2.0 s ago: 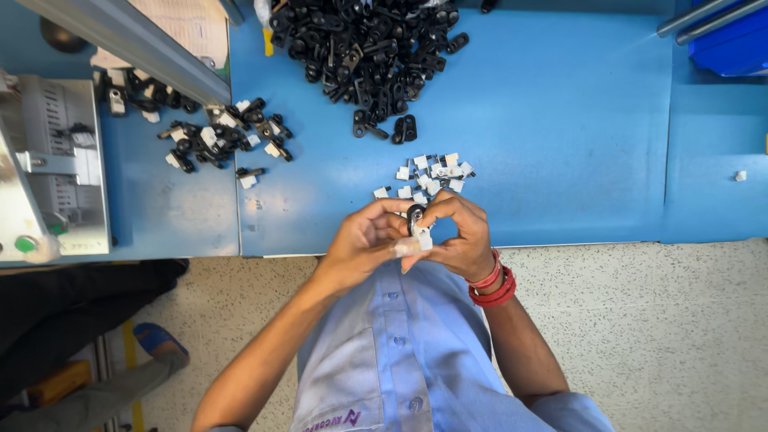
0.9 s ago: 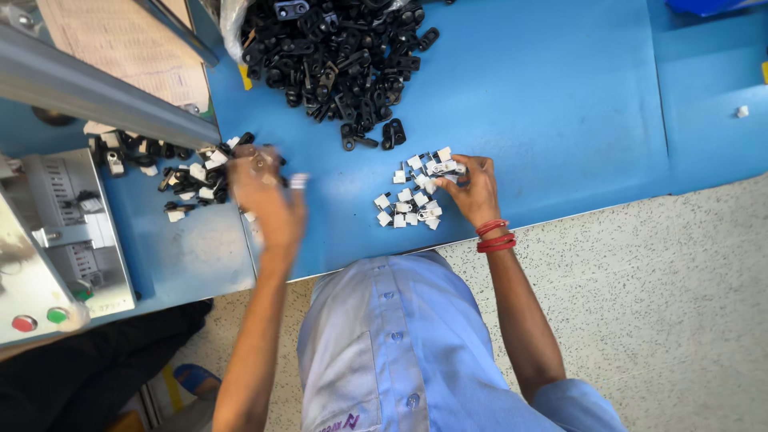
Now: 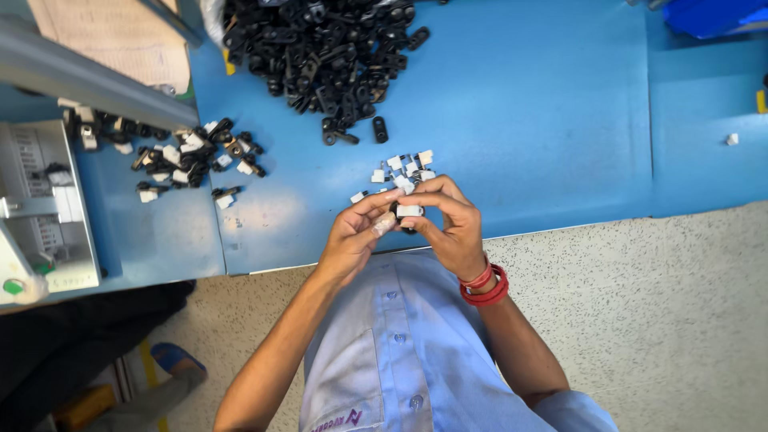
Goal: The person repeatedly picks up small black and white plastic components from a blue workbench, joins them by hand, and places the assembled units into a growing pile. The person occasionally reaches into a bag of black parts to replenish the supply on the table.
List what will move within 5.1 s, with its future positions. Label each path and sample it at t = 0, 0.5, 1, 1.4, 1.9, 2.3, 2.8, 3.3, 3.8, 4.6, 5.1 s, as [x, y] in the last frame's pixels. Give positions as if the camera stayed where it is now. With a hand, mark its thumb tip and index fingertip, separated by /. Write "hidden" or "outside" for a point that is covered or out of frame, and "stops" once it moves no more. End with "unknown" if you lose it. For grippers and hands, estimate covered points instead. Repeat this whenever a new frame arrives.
black plastic link: [402, 218] [362, 255] [361, 235] [378, 242] [368, 229] [351, 241] [339, 233] [355, 221] [352, 210] [194, 211] [194, 211]
white plastic block: [409, 211] [336, 254] [357, 247] [375, 257] [376, 241] [356, 253] [341, 251] [358, 236] [367, 214] [194, 219] [194, 219]
black plastic link: [379, 130] [379, 130] [379, 130] [379, 130] [379, 130] [379, 130] [379, 130] [379, 130] [379, 130] [390, 123] [434, 201]
white plastic block: hidden [411, 188] [411, 188] [411, 188] [411, 188] [411, 188] [411, 188] [411, 188] [411, 188] [440, 181] [467, 208]
left hand: [390, 223]/[398, 195] [376, 244]/[381, 235] [375, 233]/[375, 213] [377, 236]/[383, 228] [376, 220]/[385, 218] [373, 224]/[372, 220] [351, 228]/[364, 207] [367, 218]/[376, 208] [371, 217]/[371, 193] [378, 156]/[390, 142] [412, 203]/[432, 192]
right hand: [403, 222]/[402, 199] [396, 248]/[384, 233] [394, 240]/[397, 215] [398, 247]/[414, 229] [390, 230]/[408, 217] [375, 263]/[390, 229] [376, 250]/[386, 223] [377, 238]/[392, 211] [388, 217]/[385, 197] [438, 180]/[449, 169] [454, 207]/[456, 185]

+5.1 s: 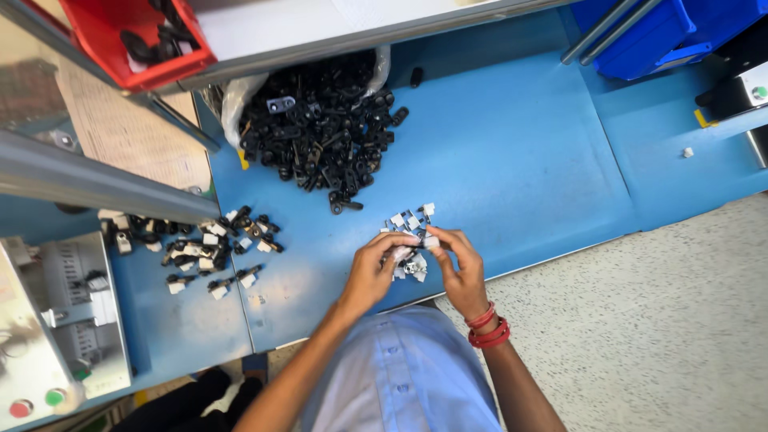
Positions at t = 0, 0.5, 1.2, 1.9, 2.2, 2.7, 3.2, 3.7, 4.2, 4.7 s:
black plastic link: [414, 246] [391, 274] [365, 304] [368, 280] [368, 275] [366, 278] [361, 282] [350, 291] stops
white plastic block: [431, 242] [398, 264] [366, 291] [381, 284] [382, 277] [384, 280] [382, 287] [373, 306] [371, 310] [368, 304]
left hand: [398, 253]/[413, 239] [388, 272]/[386, 253] [370, 301]/[363, 292] [388, 289]/[392, 288] [377, 281]/[381, 284] [368, 295]/[378, 282] [367, 291]/[378, 288] [372, 301]/[375, 293] [375, 297]/[374, 292] [372, 304]/[371, 278]
right hand: [434, 249]/[432, 230] [408, 265]/[402, 250] [395, 289]/[374, 277] [386, 294]/[396, 274] [391, 286]/[403, 269] [392, 295]/[411, 275] [388, 291]/[398, 276] [376, 331]/[386, 298] [378, 331]/[388, 299] [378, 319]/[382, 289]

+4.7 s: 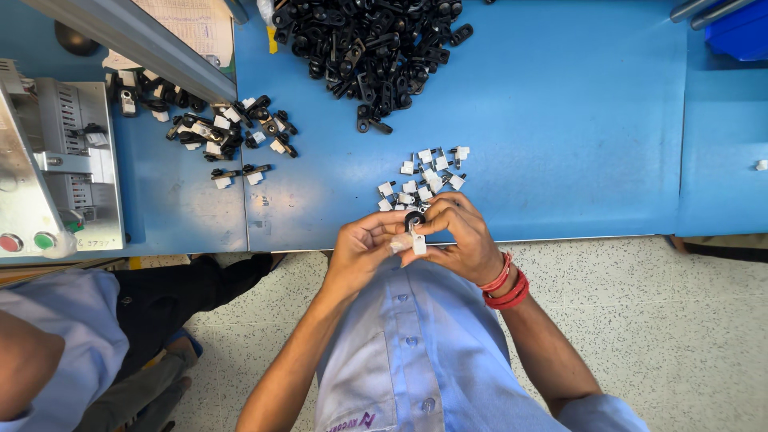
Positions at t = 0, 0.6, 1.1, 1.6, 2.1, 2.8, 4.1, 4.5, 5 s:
black plastic link: [414, 223] [254, 158] hidden hidden hidden hidden hidden hidden hidden
white plastic block: [419, 244] [259, 162] hidden hidden hidden hidden hidden hidden hidden
black plastic link: [362, 119] [362, 119] [362, 119] [378, 107] [360, 147] [390, 196] [421, 205] [429, 203] [447, 246]
white plastic block: [462, 152] [462, 152] [462, 152] [462, 152] [472, 161] [409, 186] [439, 212] [455, 211] [458, 242]
black plastic link: [382, 127] [382, 127] [382, 127] [382, 127] [379, 155] stops
left hand: [404, 240]/[408, 213] [258, 171]/[242, 146] [333, 143]/[337, 130] [385, 118]/[364, 96] [369, 163]/[355, 133] [394, 207]/[395, 181] [425, 213]/[430, 211] [419, 217]/[425, 212] [414, 244]/[422, 238]
right hand: [409, 258]/[423, 228] [441, 240]/[433, 195] [531, 307]/[523, 260] [525, 303]/[512, 252] [467, 164]/[483, 153] [413, 192]/[409, 174] [429, 223]/[454, 205] [431, 219]/[462, 199] [442, 243]/[468, 238]

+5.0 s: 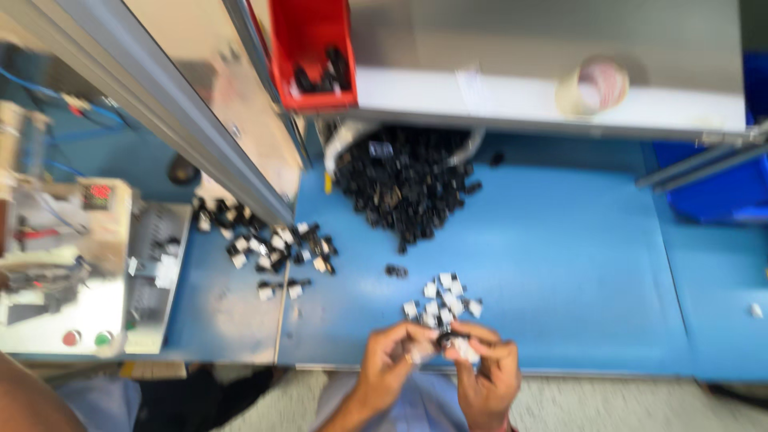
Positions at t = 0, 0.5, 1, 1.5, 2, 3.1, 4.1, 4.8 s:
black plastic link: [448, 340] [435, 340] [449, 330] [449, 306] [279, 244] hidden hidden hidden
white plastic block: [463, 350] [441, 364] [455, 346] [455, 318] [284, 239] hidden hidden hidden
black plastic link: [396, 271] [396, 271] [396, 271] [396, 271] [396, 271] [435, 300] [424, 329] [432, 305]
white plastic block: [474, 307] [474, 307] [474, 307] [474, 307] [474, 307] [449, 305] [440, 328] [442, 309]
left hand: [424, 349]/[431, 344] [420, 343]/[424, 336] [431, 337]/[441, 319] [426, 317]/[438, 301] [274, 265]/[274, 240] [428, 297]/[425, 291] [415, 313]/[433, 323] [433, 320]/[424, 303]
right hand: [449, 350]/[473, 347] [428, 384]/[446, 352] [435, 370]/[463, 334] [436, 333]/[459, 304] [491, 306]/[494, 281] [447, 308]/[453, 286] [446, 323]/[441, 312] [442, 311]/[441, 288]

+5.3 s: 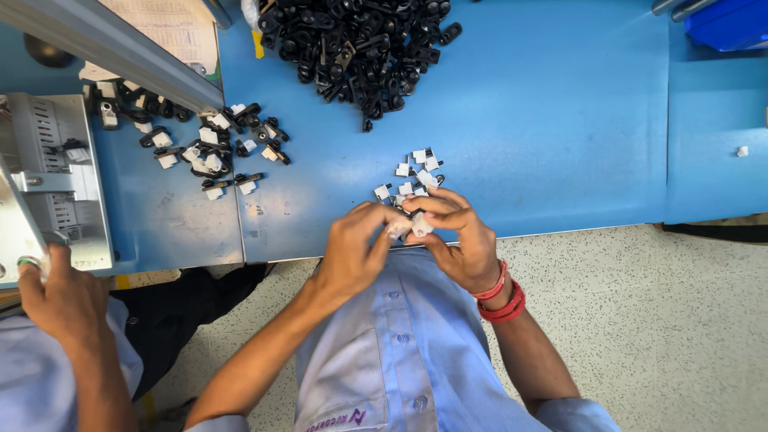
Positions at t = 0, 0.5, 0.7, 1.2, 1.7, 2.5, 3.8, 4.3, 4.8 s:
black plastic link: [410, 221] [419, 219] [419, 220] [402, 246] [415, 230] [434, 209] [217, 168] hidden hidden
white plastic block: [421, 224] [436, 229] [436, 233] [412, 267] [424, 250] [432, 232] [227, 167] hidden hidden
black plastic link: [367, 124] [367, 124] [367, 124] [367, 124] [367, 124] [367, 124] [367, 124] [365, 152] [424, 210]
white plastic block: [432, 163] [432, 163] [432, 163] [432, 163] [432, 163] [432, 163] [441, 163] [478, 204] [426, 203]
left hand: [398, 225]/[401, 222] [402, 227]/[404, 224] [391, 231]/[398, 226] [386, 226]/[389, 234] [390, 244]/[400, 221] [410, 232]/[419, 217] [231, 167]/[202, 145] [359, 161]/[336, 140] [390, 191]/[397, 193]
right hand: [409, 239]/[431, 221] [427, 229]/[442, 217] [416, 234]/[441, 223] [400, 283]/[414, 255] [408, 274]/[427, 238] [404, 250]/[440, 227] [441, 171]/[437, 143] [466, 208]/[472, 195] [410, 209]/[419, 196]

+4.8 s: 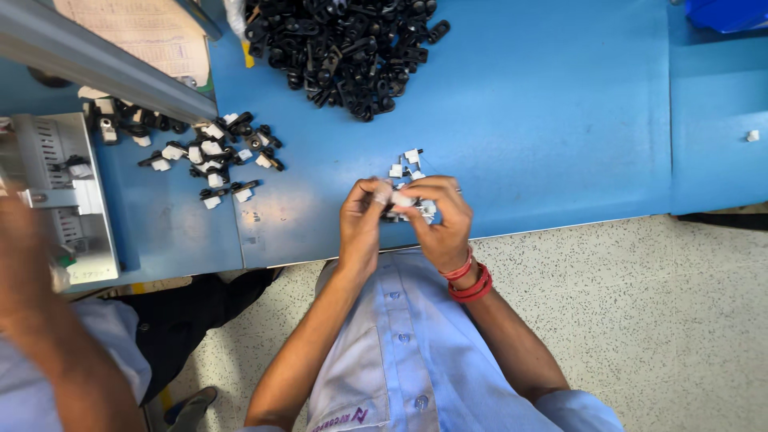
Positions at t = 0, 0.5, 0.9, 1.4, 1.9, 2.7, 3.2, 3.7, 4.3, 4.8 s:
black plastic link: [389, 206] [387, 246] [391, 258] [378, 228] [383, 232] [388, 222] [512, 210] [510, 225] [405, 209] [174, 174]
white plastic block: [403, 199] [411, 235] [402, 237] [405, 228] [405, 233] [413, 233] [425, 236] [432, 249] [418, 230] [177, 164]
left hand: [382, 188]/[389, 190] [386, 214]/[413, 235] [394, 232]/[391, 224] [394, 231]/[390, 204] [386, 239]/[393, 224] [387, 228]/[389, 220] [390, 221]/[388, 223] [392, 232]/[398, 220] [392, 229]/[402, 203] [200, 189]/[170, 167]
right hand: [398, 205]/[406, 192] [419, 235]/[413, 227] [414, 236]/[403, 219] [407, 239]/[415, 211] [402, 241]/[423, 228] [400, 239]/[420, 227] [404, 255]/[417, 225] [411, 269]/[431, 236] [401, 251]/[429, 216] [392, 226]/[433, 162]

